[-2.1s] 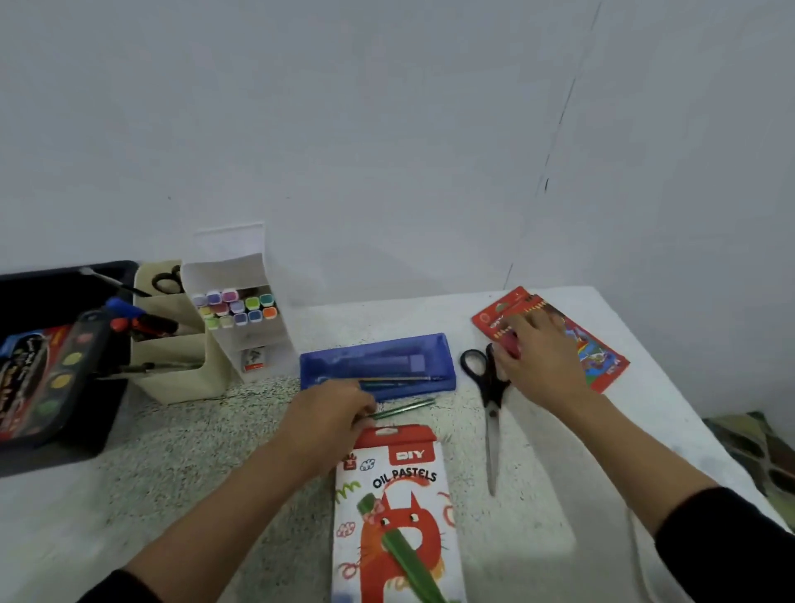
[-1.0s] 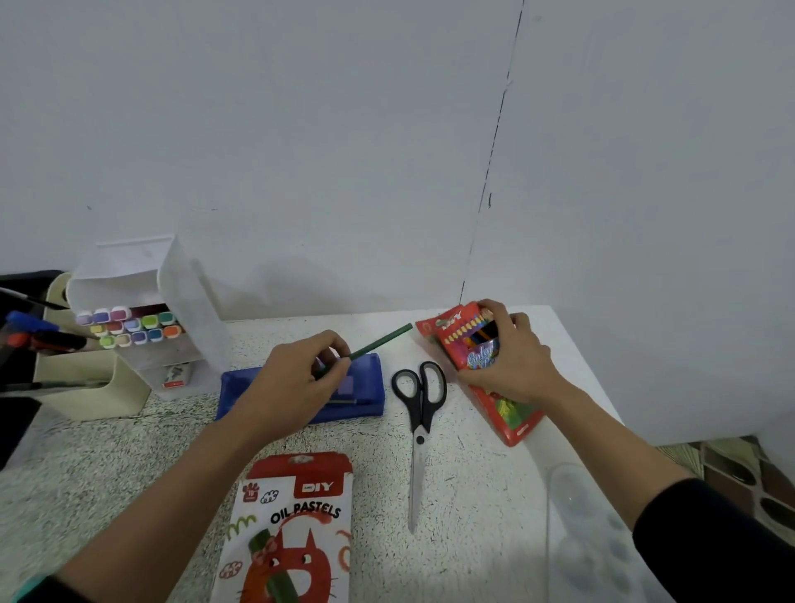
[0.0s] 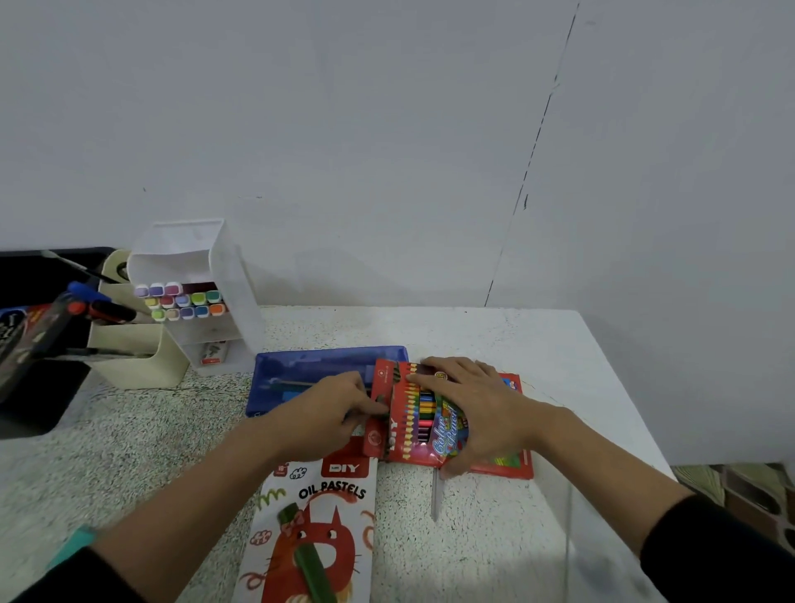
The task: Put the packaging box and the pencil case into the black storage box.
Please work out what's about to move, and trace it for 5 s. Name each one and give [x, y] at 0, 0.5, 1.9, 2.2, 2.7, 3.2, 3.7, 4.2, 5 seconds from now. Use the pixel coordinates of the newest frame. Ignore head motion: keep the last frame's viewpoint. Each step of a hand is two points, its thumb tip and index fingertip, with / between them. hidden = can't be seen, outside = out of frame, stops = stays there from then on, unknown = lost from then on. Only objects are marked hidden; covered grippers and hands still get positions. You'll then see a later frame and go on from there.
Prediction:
red colored pencil box: [450, 419] [451, 419] [452, 425] [458, 441] [436, 399] [378, 416] [353, 417] [350, 430] [325, 409]
green pencil: [380, 408] [364, 407] hidden hidden hidden hidden hidden hidden hidden
left hand: [374, 407]/[397, 396] [370, 413]/[372, 389] [378, 405]/[394, 390] [401, 414]/[384, 407] [389, 360]/[385, 350] [374, 373]/[371, 362] [336, 392]/[337, 368] [350, 396]/[340, 371] [288, 350]/[314, 347]
right hand: [436, 468]/[411, 369] [436, 467]/[411, 369] [425, 440]/[424, 355] [425, 438]/[441, 384] [427, 378]/[435, 355] [383, 387]/[383, 364] [363, 387]/[360, 367] [351, 405]/[357, 374] [356, 338]/[347, 333]

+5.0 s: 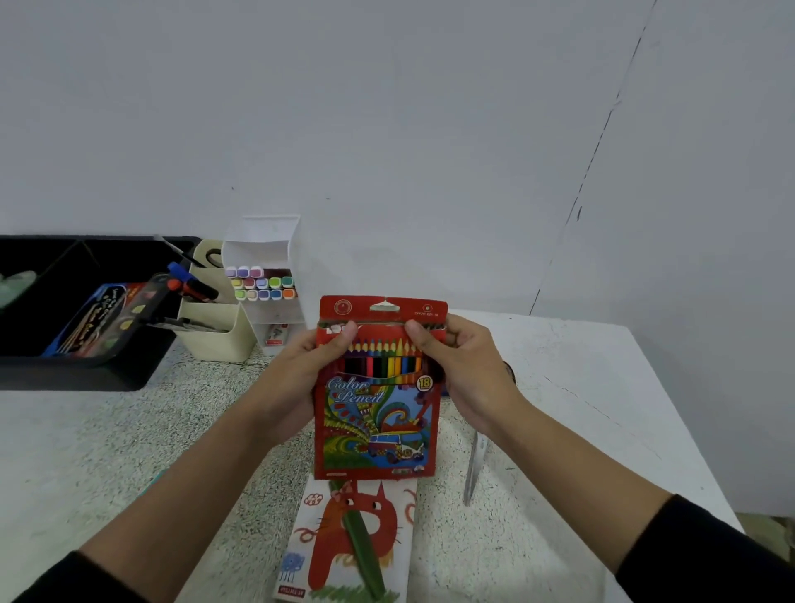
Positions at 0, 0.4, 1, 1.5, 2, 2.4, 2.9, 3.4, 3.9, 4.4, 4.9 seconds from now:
red colored pencil box: [379, 389] [316, 410] [100, 387] [78, 321] [126, 319] [100, 320] [90, 323] stops
teal eraser: [164, 488] [164, 488] [164, 488] [164, 488] [164, 488] [164, 488] [164, 488] [213, 441] [286, 353] [291, 338] [295, 330]
left hand: [354, 329]/[374, 331] [291, 336]/[307, 338] [42, 306]/[67, 304] [30, 304]/[30, 259] [97, 315]/[93, 312] [92, 324]/[108, 326] [126, 355]/[133, 348] [185, 359]/[195, 356] [240, 351]/[250, 326] [256, 362]/[260, 325] [256, 364]/[264, 326]
right hand: [414, 324]/[405, 321] [342, 351]/[347, 323] [107, 346]/[133, 322] [88, 297]/[90, 288] [120, 317]/[154, 296] [107, 312]/[109, 310] [120, 462]/[153, 450] [195, 455]/[212, 433] [275, 354]/[293, 353] [278, 338]/[290, 346] [297, 338]/[297, 339]

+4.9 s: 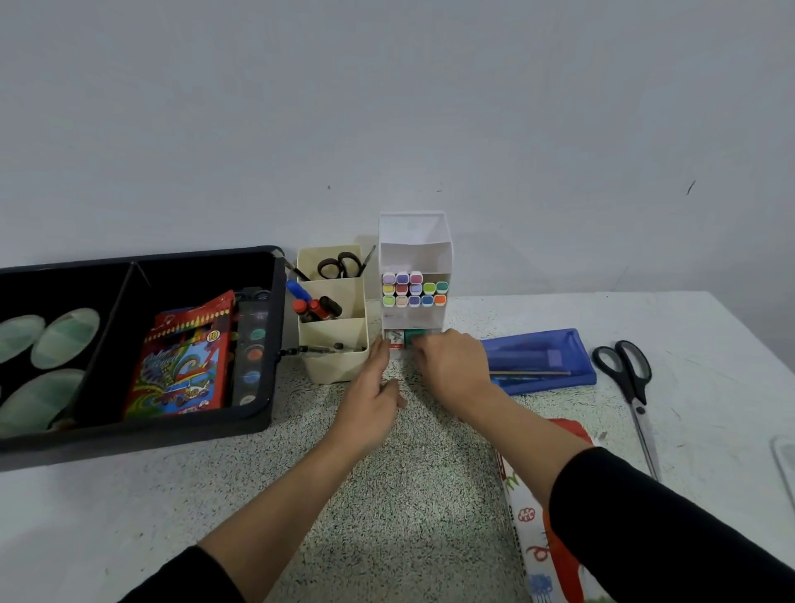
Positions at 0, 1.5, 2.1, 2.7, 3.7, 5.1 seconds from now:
red colored pencil box: [181, 361] [181, 361] [181, 361] [176, 353] [158, 346] [183, 316]
oil pastels box: [553, 515] [486, 514] [210, 361] [233, 308] [229, 348] hidden
left hand: [394, 381]/[385, 338] [440, 482]/[410, 443] [136, 314]/[158, 324] [213, 346]/[178, 345] [191, 354]/[193, 345] [149, 325]/[149, 292]
right hand: [424, 346]/[418, 347] [496, 459]/[506, 415] [240, 310]/[235, 283] [244, 261]/[260, 230] [221, 331]/[211, 327] [225, 292]/[232, 289]

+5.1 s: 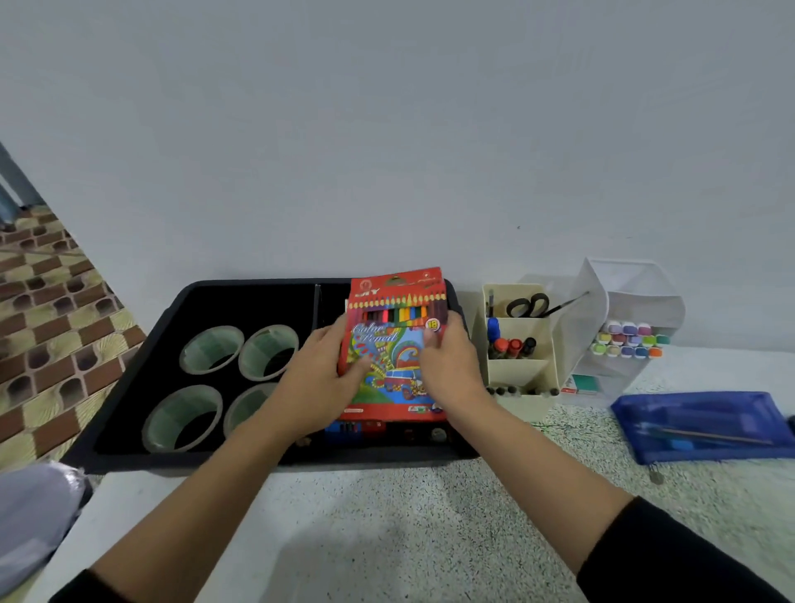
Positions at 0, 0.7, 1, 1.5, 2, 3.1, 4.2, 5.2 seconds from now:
red colored pencil box: [394, 346] [401, 375] [399, 375] [404, 374] [403, 372] [411, 372] stops
blue pencil case: [704, 426] [704, 426] [704, 426] [704, 426] [704, 426] [704, 426] [699, 428] [352, 362]
left hand: [370, 352]/[368, 320] [386, 385]/[391, 368] [382, 386]/[391, 355] [365, 329]/[360, 304] [377, 281]/[362, 306] [493, 382]/[502, 391] [678, 468]/[677, 445] [347, 369]/[352, 339]
right hand: [429, 325]/[428, 321] [408, 388]/[419, 378] [414, 394]/[418, 355] [408, 381]/[422, 343] [411, 377]/[423, 349] [519, 374]/[519, 379] [755, 470]/[740, 439] [404, 308]/[388, 307]

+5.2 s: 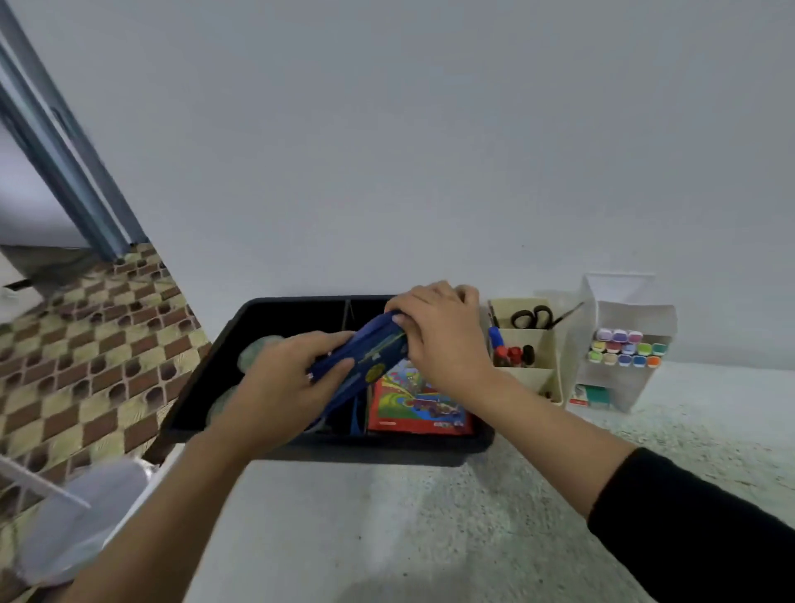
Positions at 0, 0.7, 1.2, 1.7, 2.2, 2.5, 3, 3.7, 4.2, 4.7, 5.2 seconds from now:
large black-handled scissors: outside outside outside outside outside outside [703, 405] [572, 243] [517, 304] [512, 308] [498, 303]
left hand: [349, 358]/[357, 336] [370, 393]/[372, 385] [447, 363]/[427, 384] outside outside [703, 370]/[705, 357] [549, 317]/[532, 299] [511, 357]/[512, 350] [512, 354]/[516, 348] [513, 352]/[518, 347] [506, 284]/[505, 275]
right hand: [404, 313]/[391, 312] [373, 344]/[363, 341] [449, 330]/[435, 326] outside outside outside [680, 399]/[664, 353] [555, 232]/[588, 213] [501, 284]/[529, 292] [521, 286]/[516, 290] [529, 286]/[527, 294]

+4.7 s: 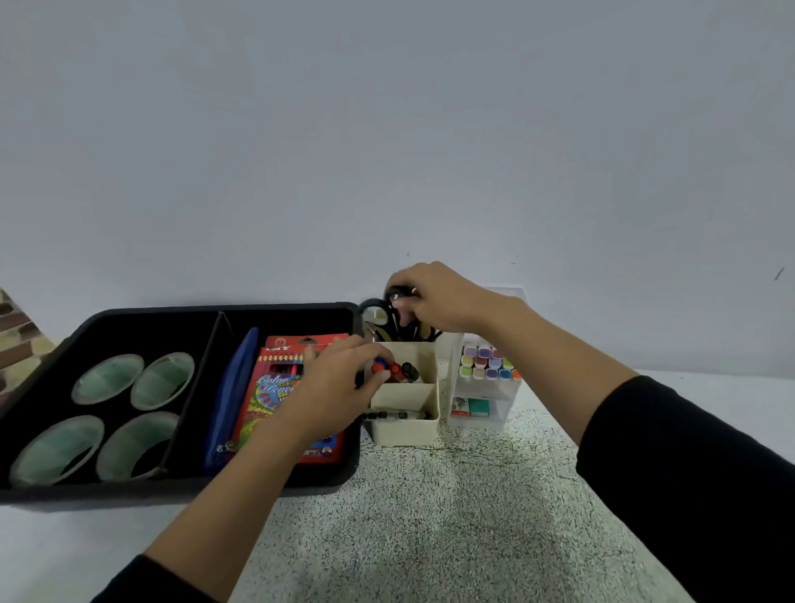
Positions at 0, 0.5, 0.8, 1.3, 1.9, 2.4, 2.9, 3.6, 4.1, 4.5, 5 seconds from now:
large black-handled scissors: [390, 321] [375, 316] [383, 319] [377, 325] [376, 324] [376, 323] [376, 323] [376, 323] [376, 323] [376, 323] hidden
white paint palette: outside outside outside outside outside outside outside outside [580, 542] [385, 441] [260, 265]
white marker organizer: [487, 361] [487, 361] [487, 361] [486, 358] [468, 359] [478, 350] stops
left hand: [388, 368]/[394, 363] [379, 297]/[379, 287] [377, 297]/[380, 292] [376, 327]/[378, 292] [369, 331]/[375, 298] [499, 399]/[503, 401] [710, 542]/[717, 531] [596, 551]/[602, 528] [481, 467]/[484, 442] [344, 379]/[336, 386] [240, 399]/[244, 383]
right hand: [396, 299]/[392, 303] [405, 298]/[406, 306] [429, 313]/[417, 321] [458, 315]/[481, 291] [443, 315]/[464, 296] [557, 386]/[570, 391] outside [770, 580]/outside [514, 475]/[478, 453] [389, 354]/[384, 349] [334, 214]/[331, 197]

